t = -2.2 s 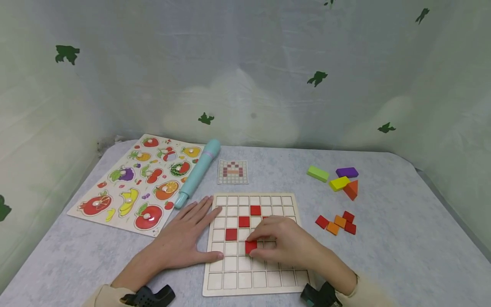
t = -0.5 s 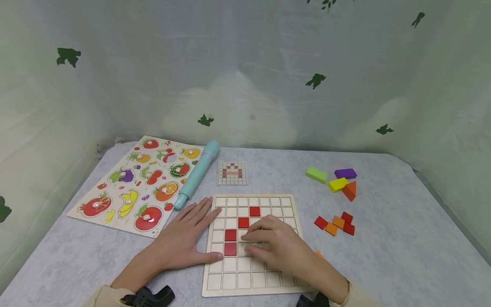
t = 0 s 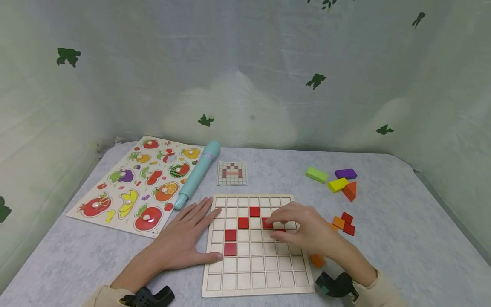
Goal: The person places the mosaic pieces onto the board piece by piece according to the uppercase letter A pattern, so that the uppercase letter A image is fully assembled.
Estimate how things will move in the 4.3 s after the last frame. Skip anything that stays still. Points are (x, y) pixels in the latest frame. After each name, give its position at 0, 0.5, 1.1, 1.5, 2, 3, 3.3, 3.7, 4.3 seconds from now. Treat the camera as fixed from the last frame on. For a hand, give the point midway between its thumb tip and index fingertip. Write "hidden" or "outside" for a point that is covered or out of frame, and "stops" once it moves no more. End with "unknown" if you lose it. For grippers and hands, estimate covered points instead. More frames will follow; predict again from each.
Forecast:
red square tile: (348, 217) (348, 217) (348, 217) (348, 217) (347, 218) (328, 214) (313, 223) (295, 240) (286, 246)
right hand: (262, 230) (292, 219) (313, 219) (332, 216) (337, 218) (319, 217) (303, 226) (285, 242) (277, 249)

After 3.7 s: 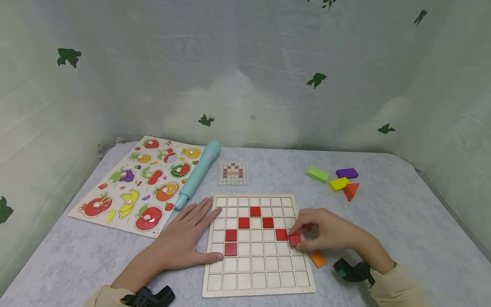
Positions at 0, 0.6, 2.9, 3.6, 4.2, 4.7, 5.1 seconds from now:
red square tile: (295, 240) (287, 246) stops
red square tile: hidden hidden (321, 222) (304, 223) (274, 236) (247, 256) (236, 263)
right hand: (286, 242) (278, 249) (312, 224) (295, 225) (266, 239) (239, 261) (229, 272)

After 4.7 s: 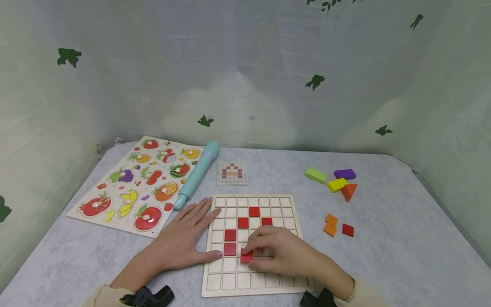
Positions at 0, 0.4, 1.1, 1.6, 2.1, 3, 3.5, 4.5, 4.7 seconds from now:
red square tile: (246, 256) (235, 263) (229, 264) stops
red square tile: (348, 230) (348, 230) (348, 230) (348, 230) (348, 230) (348, 230) (348, 230) (339, 218) (334, 218)
right hand: (238, 260) (228, 271) (224, 268) (252, 254) (284, 238) (335, 219) (338, 228) (331, 220) (327, 219)

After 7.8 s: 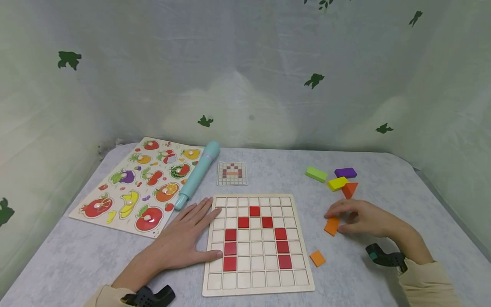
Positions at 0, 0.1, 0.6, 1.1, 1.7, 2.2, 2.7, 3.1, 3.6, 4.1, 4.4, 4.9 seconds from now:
orange square tile: (334, 221) (334, 221) (329, 219) (301, 221) (269, 233) (248, 248) (243, 248) stops
right hand: (323, 224) (324, 224) (317, 220) (290, 223) (259, 235) (237, 250) (236, 251) (258, 247) (294, 235) (316, 229) (318, 232) (311, 229)

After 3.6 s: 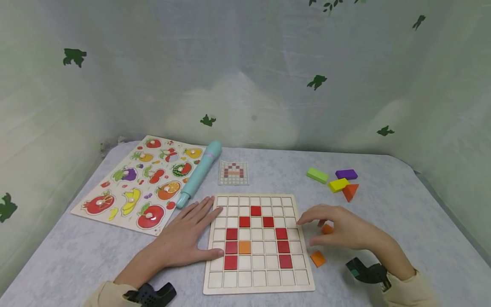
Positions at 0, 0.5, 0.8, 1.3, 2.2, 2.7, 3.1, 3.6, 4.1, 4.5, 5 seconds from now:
orange square tile: (328, 229) (328, 229) (329, 231) (323, 228) (276, 234) (258, 247) stops
orange square tile: (318, 258) (318, 258) (318, 258) (318, 258) (318, 258) (318, 258) (318, 258) (318, 258) (318, 258) (317, 257) (317, 243)
right hand: (295, 235) (317, 230) (319, 233) (312, 230) (265, 237) (248, 249) (254, 245) (277, 236) (300, 241) (306, 249) (306, 243)

